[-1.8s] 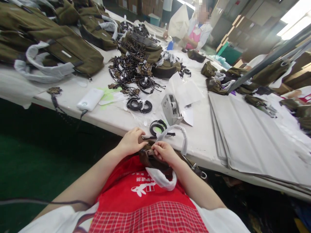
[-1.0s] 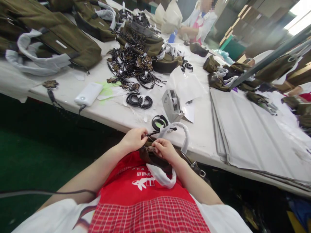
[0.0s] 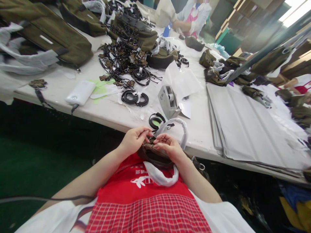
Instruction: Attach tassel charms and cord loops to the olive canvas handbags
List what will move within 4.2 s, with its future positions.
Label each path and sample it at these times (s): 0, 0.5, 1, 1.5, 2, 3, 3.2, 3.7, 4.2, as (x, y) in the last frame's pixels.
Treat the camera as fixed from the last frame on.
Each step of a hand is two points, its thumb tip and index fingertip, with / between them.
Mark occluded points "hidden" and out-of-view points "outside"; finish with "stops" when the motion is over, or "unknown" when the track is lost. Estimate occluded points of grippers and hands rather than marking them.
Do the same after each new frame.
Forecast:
olive handbag with white-wrapped handles: (159, 156) (162, 157) (163, 157) (164, 157) (162, 159) (160, 155) (161, 156) (169, 155) (162, 151)
coiled black strap: (157, 121) (157, 121) (157, 121) (157, 121) (157, 121) (159, 123) (156, 121) (163, 144) (153, 150)
left hand: (149, 133)/(152, 132) (155, 142)/(154, 144) (152, 145)/(156, 147) (153, 147)/(156, 150) (155, 149)/(156, 152) (155, 125)/(150, 122) (153, 121)/(150, 119) (154, 150)/(150, 153) (144, 151)/(141, 151)
right hand: (157, 144)/(157, 140) (156, 143)/(151, 144) (156, 147)/(153, 151) (157, 149)/(155, 153) (157, 151)/(159, 155) (167, 169)/(169, 165) (170, 177)/(168, 167) (172, 166)/(170, 164) (166, 166)/(163, 164)

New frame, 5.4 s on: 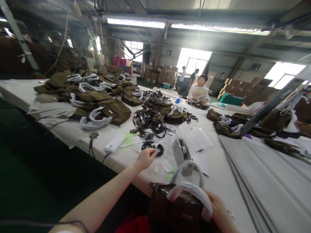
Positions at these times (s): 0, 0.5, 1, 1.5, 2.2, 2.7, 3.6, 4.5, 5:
olive handbag with white-wrapped handles: (179, 208) (180, 211) (181, 214) (185, 212) stops
charm with braided black cord: hidden hidden (142, 125) (172, 211) (182, 222) (184, 224) (185, 225) (177, 215) (178, 210)

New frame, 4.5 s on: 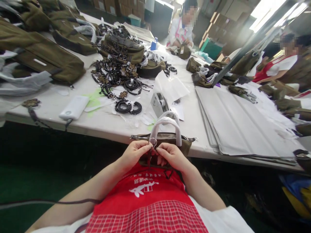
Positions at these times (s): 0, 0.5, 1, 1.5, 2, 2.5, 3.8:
charm with braided black cord: (155, 153) (157, 149) (171, 147) (184, 154) (186, 155) (181, 153) (179, 150)
left hand: (153, 146)/(153, 153) (155, 147)/(153, 152) (167, 143)/(170, 140) (180, 148)/(179, 151) (182, 133)/(178, 134) (182, 134)/(175, 136) (173, 150)/(173, 146)
right hand: (156, 150)/(157, 157) (158, 146)/(155, 144) (178, 145)/(174, 150) (186, 150)/(183, 154) (185, 147)/(184, 152) (179, 143)/(179, 147) (183, 142)/(178, 143)

